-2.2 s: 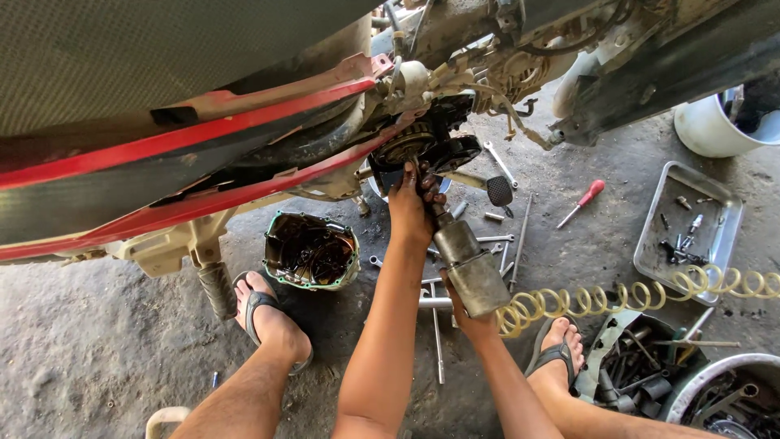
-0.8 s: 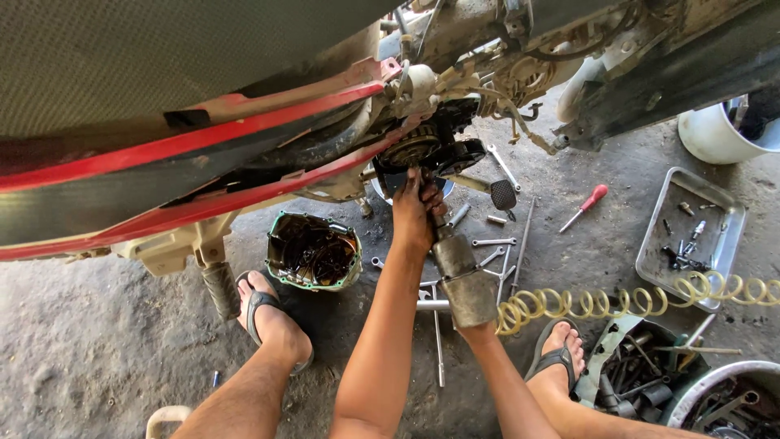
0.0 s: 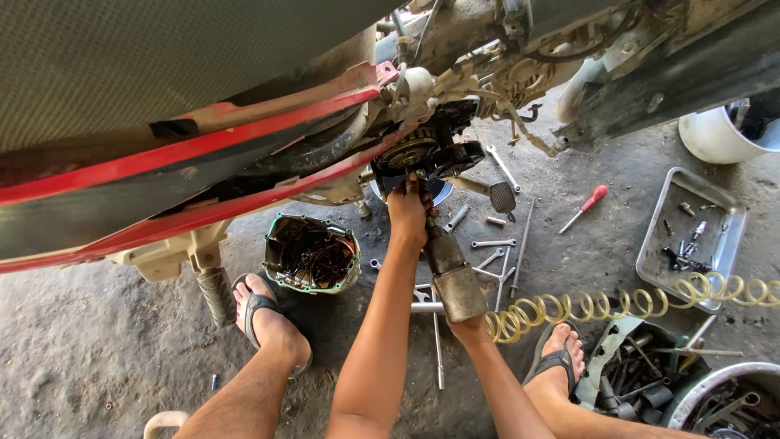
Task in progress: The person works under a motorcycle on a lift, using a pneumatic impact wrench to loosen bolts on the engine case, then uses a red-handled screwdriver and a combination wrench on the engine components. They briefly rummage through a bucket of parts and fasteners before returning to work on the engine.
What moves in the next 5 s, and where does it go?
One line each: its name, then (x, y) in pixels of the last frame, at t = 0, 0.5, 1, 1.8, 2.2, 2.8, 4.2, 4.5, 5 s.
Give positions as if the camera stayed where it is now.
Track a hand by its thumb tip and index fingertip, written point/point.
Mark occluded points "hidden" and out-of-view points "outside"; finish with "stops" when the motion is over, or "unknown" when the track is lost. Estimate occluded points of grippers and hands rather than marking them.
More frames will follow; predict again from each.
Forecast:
right hand: (445, 292)/(437, 281) (447, 293)/(442, 278) (452, 284)/(445, 273) (443, 290)/(444, 275) (450, 287)/(447, 274) (445, 288)/(442, 278) (447, 288)/(454, 272) (442, 295)/(443, 283) (445, 289)/(443, 277)

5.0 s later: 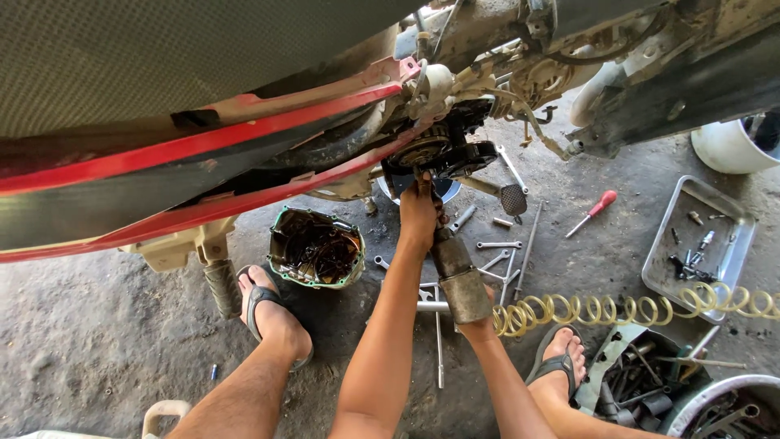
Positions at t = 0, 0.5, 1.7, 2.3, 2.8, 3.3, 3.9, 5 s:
pneumatic impact wrench: (461, 282) (466, 278) (460, 282) (472, 284) (483, 283) (482, 277) (477, 280) (519, 284)
left hand: (426, 172)/(432, 188) (428, 172)/(435, 191) (414, 173)/(425, 175) (407, 171)/(420, 175) (409, 178)/(413, 168) (421, 169)/(417, 164) (413, 162)/(416, 160) (408, 166)/(415, 171)
right hand: (450, 290)/(449, 278) (461, 286)/(450, 278) (456, 289)/(454, 277) (461, 300)/(454, 287) (462, 300)/(463, 296) (460, 292)/(459, 287) (460, 297)/(456, 290) (519, 302)/(500, 307)

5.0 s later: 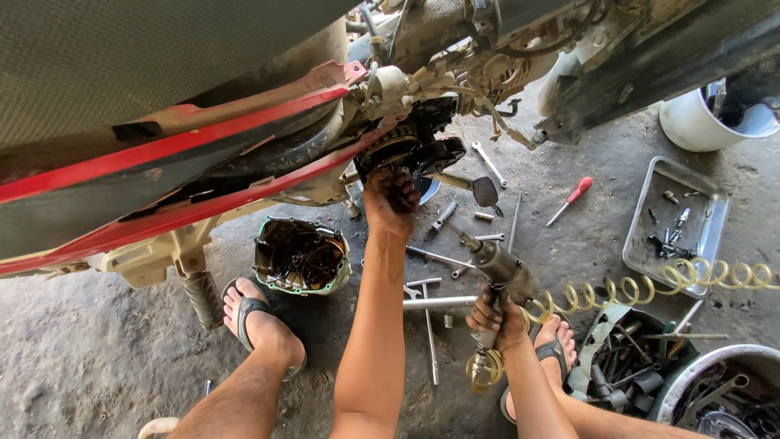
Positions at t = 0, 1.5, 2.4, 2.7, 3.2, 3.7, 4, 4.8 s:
pneumatic impact wrench: (503, 276) (502, 285) (501, 292) (492, 293) stops
round metal bearing cover: (392, 187) (406, 216) (308, 257) (298, 255) hidden hidden hidden (324, 260)
left hand: (385, 169)/(392, 173) (411, 232)/(417, 233) (307, 264)/(315, 257) (304, 261)/(310, 256) (315, 246)/(317, 240) (305, 250)/(301, 242) (307, 253)/(305, 245) (361, 183)/(370, 184)
right hand: (506, 293)/(487, 300) (490, 287)/(481, 296) (509, 305)/(526, 325) (497, 302)/(522, 315) (389, 253)/(393, 234) (384, 252)/(390, 242) (394, 246)/(401, 236) (364, 264)/(374, 245)

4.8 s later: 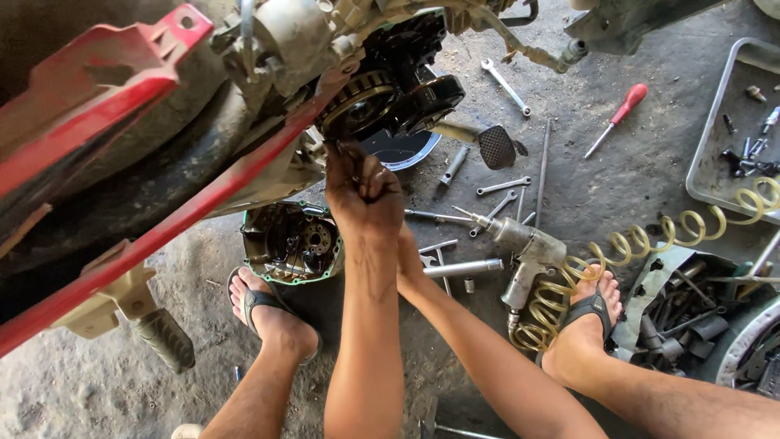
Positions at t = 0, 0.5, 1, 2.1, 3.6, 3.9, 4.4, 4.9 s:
thin brown ring gasket: hidden hidden (383, 157) (321, 251) hidden hidden hidden hidden
left hand: (326, 147)/(337, 147) (314, 145)/(335, 148) (354, 192)/(368, 195) (445, 231)/(475, 247) (583, 229)/(570, 209) (654, 246)/(645, 220) (640, 262)/(635, 232) (346, 178)/(317, 167)
right hand: (356, 242)/(365, 217) (378, 231)/(386, 209) (406, 193)/(410, 148) (345, 249)/(347, 252) (429, 292)/(419, 266) (528, 262)/(511, 228) (660, 254)/(639, 228) (513, 180)/(503, 152)

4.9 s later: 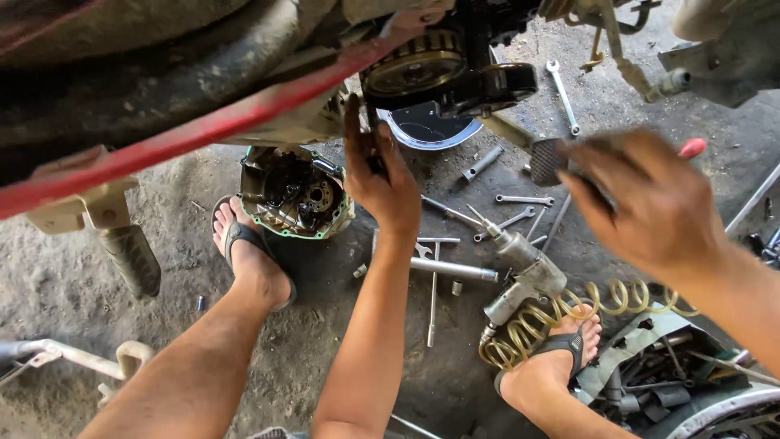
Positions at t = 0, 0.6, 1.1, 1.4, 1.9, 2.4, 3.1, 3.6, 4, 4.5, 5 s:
red-handled screwdriver: (690, 149) (690, 149) (690, 149) (690, 149) (690, 149) (690, 149) (690, 149) (690, 149) (662, 185) (665, 159) (763, 140)
left hand: (380, 128)/(353, 105) (366, 100)/(358, 92) (364, 97)/(357, 87) (368, 101)/(363, 92) (382, 152)/(384, 144) (470, 144)/(483, 150) (462, 117)/(488, 114) (483, 118)/(514, 121) (483, 119)/(511, 123) (475, 116)/(500, 118) (478, 117)/(504, 118)
right hand: (564, 186)/(564, 152) (442, 60)/(446, 47) (429, 59)/(440, 52) (437, 58)/(446, 46) (536, 121)/(552, 107) (718, 311)/(733, 295) (550, 167)/(566, 131) (680, 153)/(692, 158) (652, 187)/(656, 195) (651, 159)/(633, 144) (688, 121)/(696, 97)

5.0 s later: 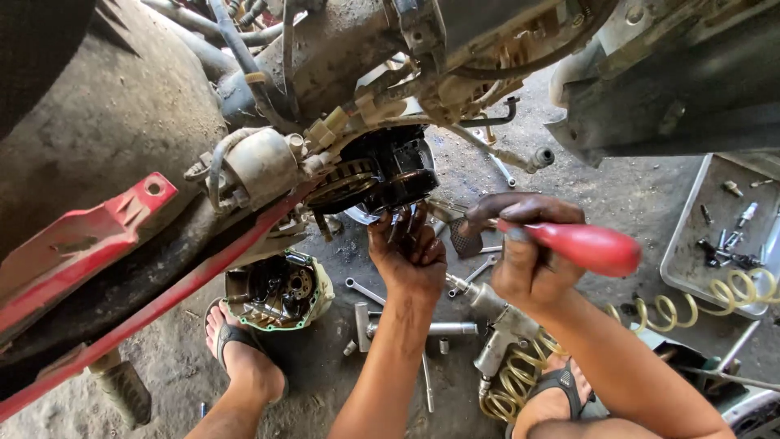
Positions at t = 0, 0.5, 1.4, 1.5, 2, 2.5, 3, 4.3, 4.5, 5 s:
red-handled screwdriver: (561, 241) (483, 198) (416, 196) (413, 196) (412, 199) (420, 207) (409, 207) (413, 267) (447, 282) (523, 301)
left hand: (380, 214)/(406, 208) (380, 216)/(402, 211) (377, 212)/(393, 216) (376, 216)/(393, 217) (365, 219)/(390, 220) (408, 235)/(408, 236) (395, 245)/(386, 244) (338, 280)/(333, 262) (293, 297)/(284, 280) (327, 286)/(308, 274)
right hand: (508, 228)/(512, 204) (467, 210)/(472, 208) (418, 215)/(424, 194) (416, 213)/(424, 197) (415, 215)/(422, 200) (410, 231)/(420, 208) (417, 219)/(433, 215) (414, 280)/(434, 270) (448, 297)/(467, 288) (515, 319)/(535, 313)

